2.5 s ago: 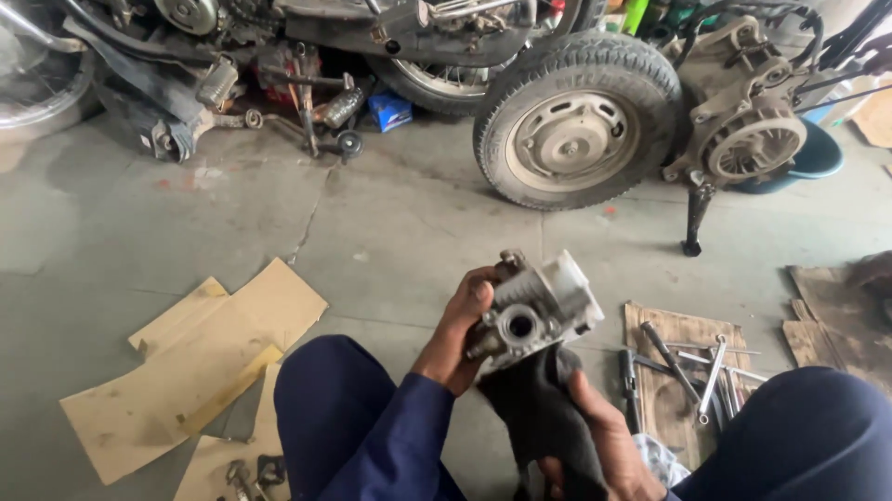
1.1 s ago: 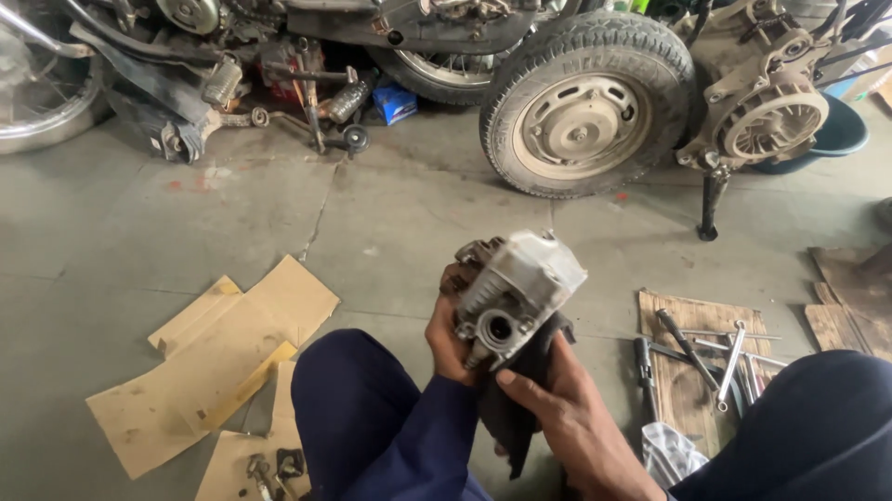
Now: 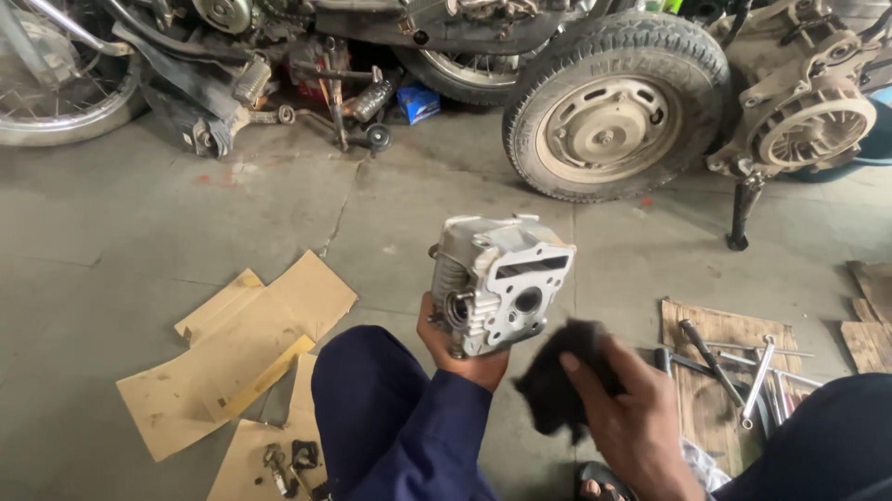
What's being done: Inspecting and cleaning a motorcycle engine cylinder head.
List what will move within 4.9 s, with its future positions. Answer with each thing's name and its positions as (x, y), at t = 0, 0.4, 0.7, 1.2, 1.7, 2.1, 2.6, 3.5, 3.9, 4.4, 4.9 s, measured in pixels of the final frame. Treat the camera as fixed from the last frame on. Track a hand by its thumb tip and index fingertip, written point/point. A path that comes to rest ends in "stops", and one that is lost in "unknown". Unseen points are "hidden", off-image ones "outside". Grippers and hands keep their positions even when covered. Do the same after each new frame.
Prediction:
aluminium cylinder head: (502, 283) (491, 279) (502, 282) (609, 332) (725, 343) (805, 397) (682, 396) (716, 447) (715, 454) hidden hidden
black rag: (564, 379) (530, 376) (639, 430) (621, 494) hidden hidden hidden hidden hidden hidden hidden
left hand: (431, 287)/(467, 252) (438, 294)/(465, 272) (436, 282)/(467, 246) (521, 294)/(572, 285) (573, 310)/(648, 323) (537, 369)/(573, 373) (539, 461)/(614, 429) (724, 483)/(632, 356) (665, 458)/(595, 336) unknown
right hand: (570, 364)/(577, 345) (545, 385)/(523, 385) (691, 377)/(678, 368) (591, 418)/(713, 303) (790, 410)/outside (863, 375)/outside (798, 449)/(838, 332) outside/(804, 377) outside/(838, 389) outside (787, 469)/(807, 460)

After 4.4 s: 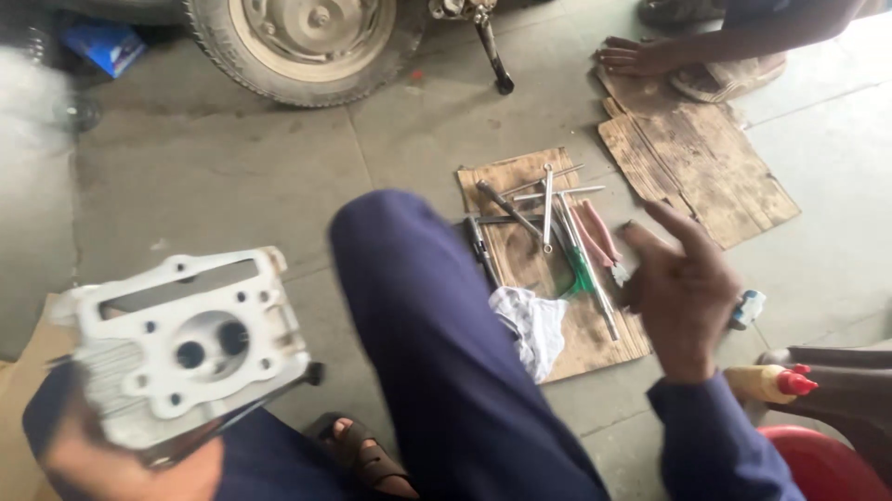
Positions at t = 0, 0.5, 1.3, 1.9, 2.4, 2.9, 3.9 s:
aluminium cylinder head: hidden hidden (237, 328) (273, 299) (246, 308) (252, 312) (258, 309)
green-handled screwdriver: (577, 269) (577, 269) (553, 402) hidden outside (239, 484) (391, 421)
right hand: (628, 250)/(622, 242) (578, 295)/(590, 280) (566, 359)/(559, 360) (414, 340)/(362, 310) (414, 350)/(354, 324) (405, 359)/(350, 332) (411, 365)/(341, 339)

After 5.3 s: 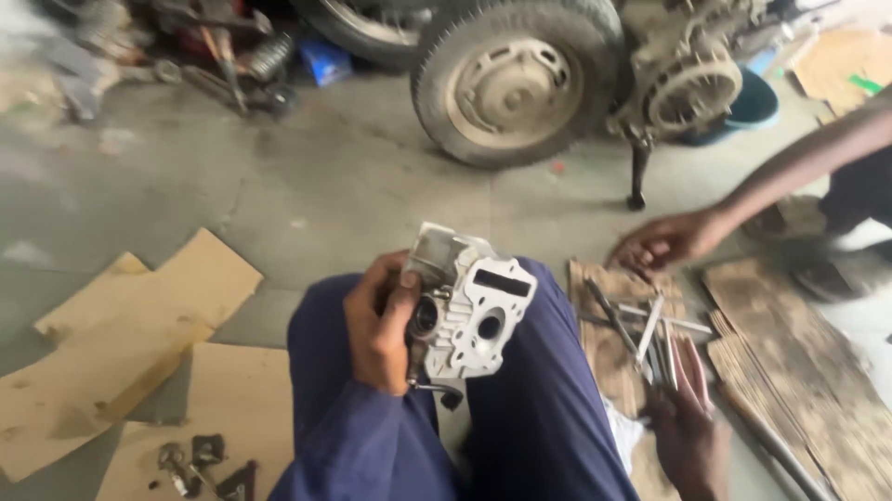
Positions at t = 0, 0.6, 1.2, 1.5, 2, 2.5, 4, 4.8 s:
aluminium cylinder head: (467, 306) (460, 306) (449, 311) (456, 313) (458, 298) (459, 289) stops
flat metal scraper blade: hidden (624, 275) (588, 294) (660, 304) (603, 303) (512, 302) (513, 347) (512, 343)
right hand: (650, 398)/(647, 377) (661, 270)/(632, 272) (616, 308)/(614, 304) (679, 316)/(661, 295) (608, 341)/(595, 307) (516, 319)/(519, 302) (511, 320)/(517, 314) (510, 315)/(516, 310)

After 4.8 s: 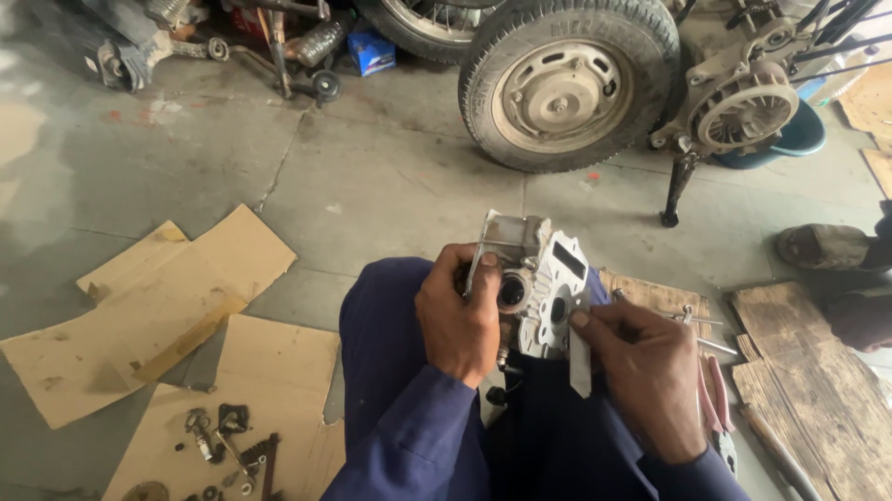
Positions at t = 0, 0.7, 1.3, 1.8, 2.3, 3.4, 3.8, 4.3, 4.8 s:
aluminium cylinder head: (530, 285) (532, 260) (543, 245) stops
flat metal scraper blade: (580, 348) (582, 277) (574, 275) (576, 272) (573, 273) (574, 275) (575, 280) (582, 273) (576, 279)
left hand: (490, 255)/(487, 261) (497, 202)/(488, 220) (539, 173)/(518, 206) (538, 172)/(518, 210) (540, 174)/(517, 207) (538, 171)/(515, 204) (540, 168)/(517, 207) (538, 170)/(514, 203) (537, 168)/(513, 195)
right hand: (581, 319)/(585, 315) (595, 286)/(594, 265) (581, 282)/(583, 271) (581, 283)/(583, 269) (580, 285)/(580, 273) (577, 284)/(579, 275) (577, 285)/(579, 277) (584, 284)/(584, 276) (576, 286)/(581, 279)

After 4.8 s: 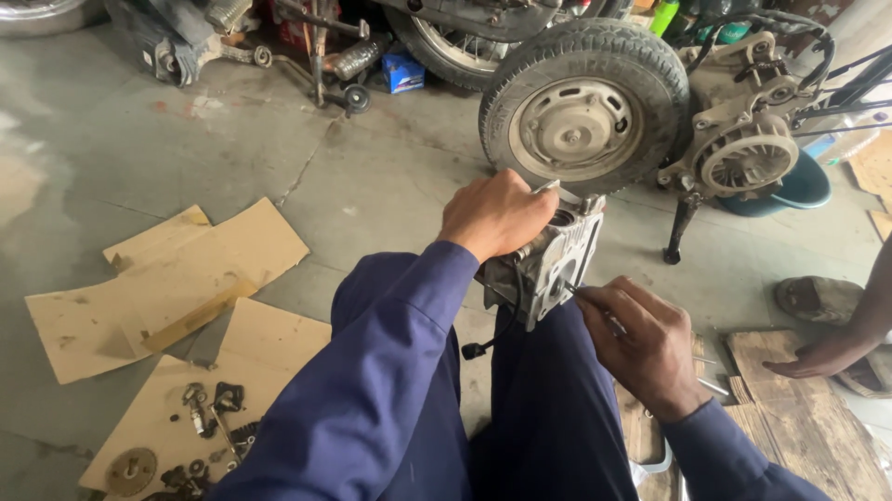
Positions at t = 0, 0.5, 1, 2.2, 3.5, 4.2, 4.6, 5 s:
aluminium cylinder head: (548, 257) (548, 258) (549, 255) (545, 255) (531, 281) (529, 310) stops
flat metal scraper blade: (580, 294) (576, 289) (577, 285) (571, 280) (585, 347) (551, 342) (555, 344) (548, 345)
left hand: (553, 187)/(529, 212) (550, 189)/(523, 206) (549, 188)/(523, 205) (542, 186)/(524, 193) (518, 245)/(524, 220) (494, 254)/(498, 260) stops
right hand: (580, 300)/(585, 294) (580, 299)/(582, 293) (580, 287)/(579, 282) (580, 281)/(579, 278) (578, 338)/(575, 334) (556, 358)/(563, 355) (558, 355)/(568, 352) (555, 359)/(561, 356)

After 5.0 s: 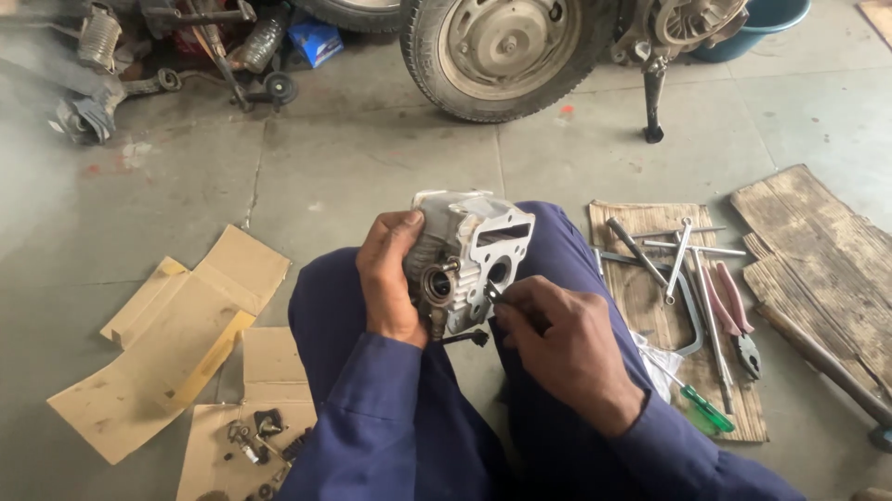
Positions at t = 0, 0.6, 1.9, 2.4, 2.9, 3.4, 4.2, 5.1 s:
flat metal scraper blade: (495, 292) (495, 294) (510, 282) (515, 283) (505, 294) (502, 297) (507, 286) (503, 287)
right hand: (505, 305)/(511, 298) (506, 302)/(511, 298) (517, 300)/(527, 298) (520, 300)/(531, 296) (516, 306)/(522, 297) (515, 307)/(522, 298) (517, 304)/(522, 293) (513, 302)/(520, 292)

